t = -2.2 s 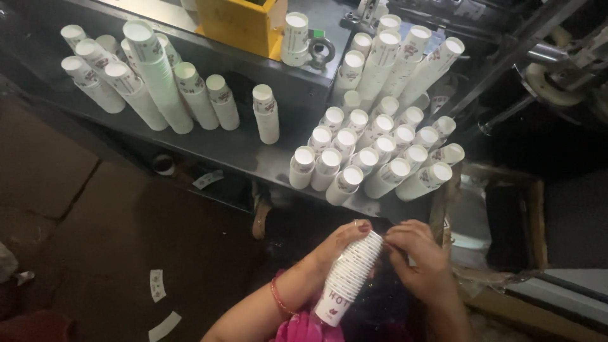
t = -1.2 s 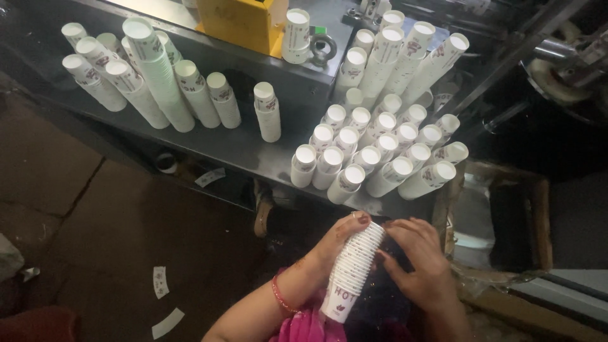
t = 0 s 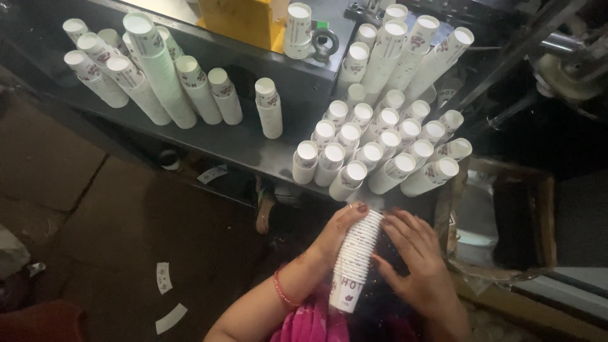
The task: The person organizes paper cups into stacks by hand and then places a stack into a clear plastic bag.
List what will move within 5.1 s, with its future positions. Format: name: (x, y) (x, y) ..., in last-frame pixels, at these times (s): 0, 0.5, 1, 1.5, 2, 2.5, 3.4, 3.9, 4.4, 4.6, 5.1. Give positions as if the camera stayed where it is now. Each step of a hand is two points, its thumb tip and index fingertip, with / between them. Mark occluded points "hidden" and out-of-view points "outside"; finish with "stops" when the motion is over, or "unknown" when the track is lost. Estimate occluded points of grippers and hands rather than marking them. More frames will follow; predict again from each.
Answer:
stack of white paper cups: (355, 259) (356, 259) (358, 255) (514, 262) hidden hidden hidden hidden hidden hidden hidden
clear plastic bag: hidden hidden hidden hidden (480, 197) (436, 245) (404, 240) (461, 254) (434, 282) (449, 289) (462, 264)
left hand: (363, 210)/(372, 213) (362, 209)/(376, 214) (363, 205)/(374, 209) (382, 222)/(394, 212) (381, 225)/(382, 230) (418, 227)/(421, 218) (398, 234)/(410, 221) (390, 211)/(391, 218) (395, 225)/(398, 236) (402, 250)/(398, 252) (408, 263)/(401, 258)
right hand: (378, 259)/(387, 223) (375, 268)/(382, 230) (375, 272)/(381, 233) (410, 231)/(414, 224) (467, 219)/(469, 213) (437, 244)/(433, 241) (395, 241)/(392, 217) (415, 253)/(412, 243) (410, 259)/(406, 259) (416, 264)/(415, 262) (406, 240)/(408, 240)

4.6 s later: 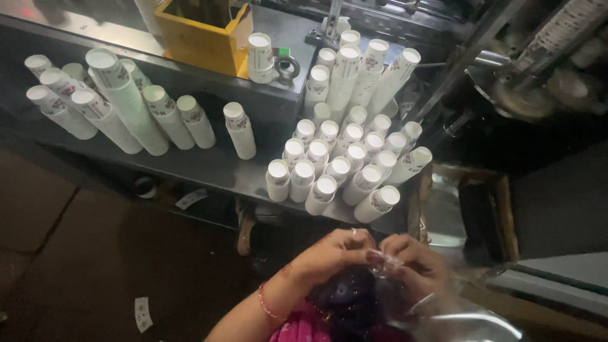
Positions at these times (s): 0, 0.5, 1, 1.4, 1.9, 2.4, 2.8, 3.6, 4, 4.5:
stack of white paper cups: (378, 204) (378, 204) (378, 204) (371, 259) (378, 305) hidden hidden hidden hidden hidden
clear plastic bag: (418, 294) (431, 269) (422, 210) (365, 272) (361, 307) hidden hidden hidden hidden hidden
clear plastic bag: hidden hidden hidden hidden hidden (456, 280) (426, 277) (372, 272) (372, 276) (367, 247)
left hand: (373, 261)/(370, 263) (380, 273)/(374, 269) (361, 204)/(362, 199) (352, 228)/(353, 221) (384, 280)/(378, 270) (385, 272)/(385, 271) (394, 264)/(395, 252) (357, 249)/(363, 240) (362, 248)/(351, 249) (351, 241)/(362, 229)
right hand: (386, 273)/(385, 271) (379, 251)/(381, 251) (392, 199)/(387, 198) (375, 218)/(375, 218) (377, 295)/(384, 271) (456, 293)/(464, 297) (422, 282)/(418, 281) (380, 279)/(379, 278) (374, 204)/(379, 191) (360, 237)/(362, 214)

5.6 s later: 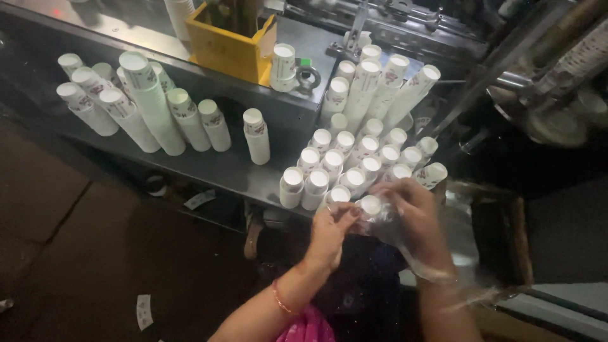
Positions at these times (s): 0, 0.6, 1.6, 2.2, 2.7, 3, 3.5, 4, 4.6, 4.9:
stack of white paper cups: (369, 210) (363, 297) hidden hidden hidden hidden hidden hidden hidden hidden
stack of white paper cups: (429, 177) (429, 177) (429, 177) (429, 177) (424, 182) (403, 205) (384, 209) (384, 209) (384, 209) (371, 266)
clear plastic bag: (409, 242) (361, 298) hidden hidden hidden hidden hidden hidden hidden hidden
clear plastic bag: hidden hidden (461, 221) (432, 282) (393, 305) (382, 303) (390, 271) (441, 302) (431, 197) (369, 279)
left hand: (359, 212)/(363, 209) (357, 227)/(358, 221) (395, 279)/(398, 277) (420, 261)/(423, 256) (389, 282)/(380, 278) (380, 283)/(379, 282) (374, 262)/(388, 249) (379, 269)/(373, 273) (365, 221)/(370, 217) (351, 237)/(353, 233)
right hand: (387, 196)/(382, 193) (373, 247)/(369, 242) (445, 243)/(444, 239) (434, 276)/(426, 274) (424, 181)/(437, 167) (401, 216)/(411, 206) (397, 260)/(394, 240) (389, 262)/(395, 268) (398, 198)/(394, 196) (376, 226)/(376, 224)

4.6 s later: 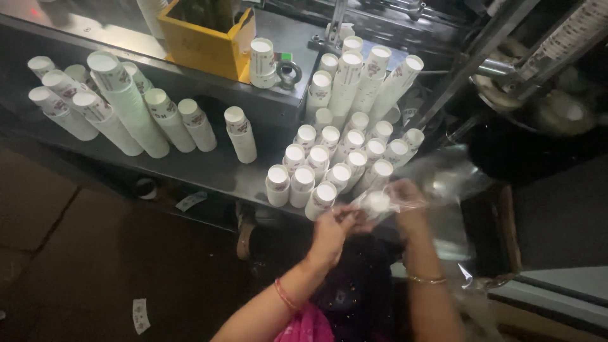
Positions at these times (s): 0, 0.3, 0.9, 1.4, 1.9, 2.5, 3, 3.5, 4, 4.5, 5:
stack of white paper cups: (373, 206) (363, 262) (403, 313) hidden hidden hidden hidden hidden hidden hidden hidden
stack of white paper cups: (375, 176) (375, 176) (375, 176) (375, 176) (375, 176) (375, 176) (355, 207) (347, 208) (347, 208) (347, 208) (344, 256)
clear plastic bag: (423, 190) (363, 274) (381, 314) hidden hidden hidden hidden hidden hidden hidden hidden
clear plastic bag: hidden hidden hidden (468, 298) (402, 292) (349, 263) (347, 294) (369, 277) (374, 285) (411, 202) (347, 267)
left hand: (357, 216)/(362, 212) (345, 233)/(347, 228) (402, 293)/(400, 277) (454, 301)/(443, 294) (392, 273)/(393, 278) (343, 232)/(344, 233) (345, 272)/(348, 270) (351, 259)/(356, 243) (358, 274)/(349, 269) (340, 210)/(342, 206) (330, 235)/(332, 227)
right hand: (390, 191)/(386, 190) (369, 221)/(369, 218) (394, 309)/(396, 277) (497, 270)/(491, 256) (453, 229)/(451, 224) (359, 277)/(360, 271) (361, 208)/(371, 194) (355, 265)/(353, 251) (363, 259)/(362, 257) (363, 186)/(361, 183) (351, 223)/(352, 212)

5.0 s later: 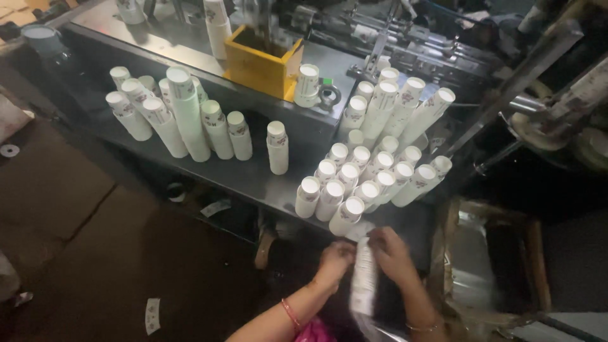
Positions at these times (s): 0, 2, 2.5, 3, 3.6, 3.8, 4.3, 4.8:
long stack of white paper cups: hidden outside (395, 217) (424, 199) (411, 211) (405, 207) (406, 207) (480, 229)
left hand: (351, 255)/(353, 248) (382, 248)/(375, 247) (311, 182)/(340, 170) (359, 238)/(351, 218) (334, 235)/(334, 232) (322, 228)/(326, 219) (327, 227)/(335, 213) (330, 235)/(337, 225)

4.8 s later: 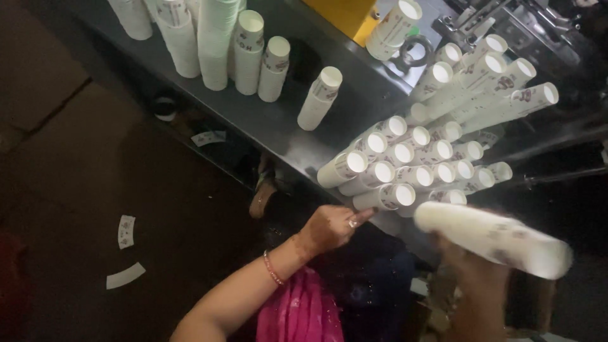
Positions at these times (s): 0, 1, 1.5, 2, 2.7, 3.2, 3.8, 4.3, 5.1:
stack of white paper cups: (319, 99) (319, 99) (319, 99) (317, 92) (377, 225) (405, 227) (408, 216) (410, 218) (382, 218)
long stack of white paper cups: (492, 238) (408, 214) (509, 225) (479, 249) (449, 235) (425, 222) (430, 214) (429, 213) hidden
left hand: (358, 220)/(371, 212) (376, 229)/(400, 221) (401, 231)/(427, 218) (319, 114)/(308, 103) (369, 242)/(363, 222) (378, 238)/(376, 228) (392, 225)/(383, 222) (395, 226)/(390, 232) (292, 194)/(291, 196)
right hand: (411, 225)/(431, 207) (411, 225)/(428, 205) (485, 263)/(510, 257) (490, 280)/(504, 270) (457, 262)/(472, 236) (420, 244)/(440, 219) (415, 229)/(430, 207) (418, 232)/(437, 210) (405, 235)/(412, 223)

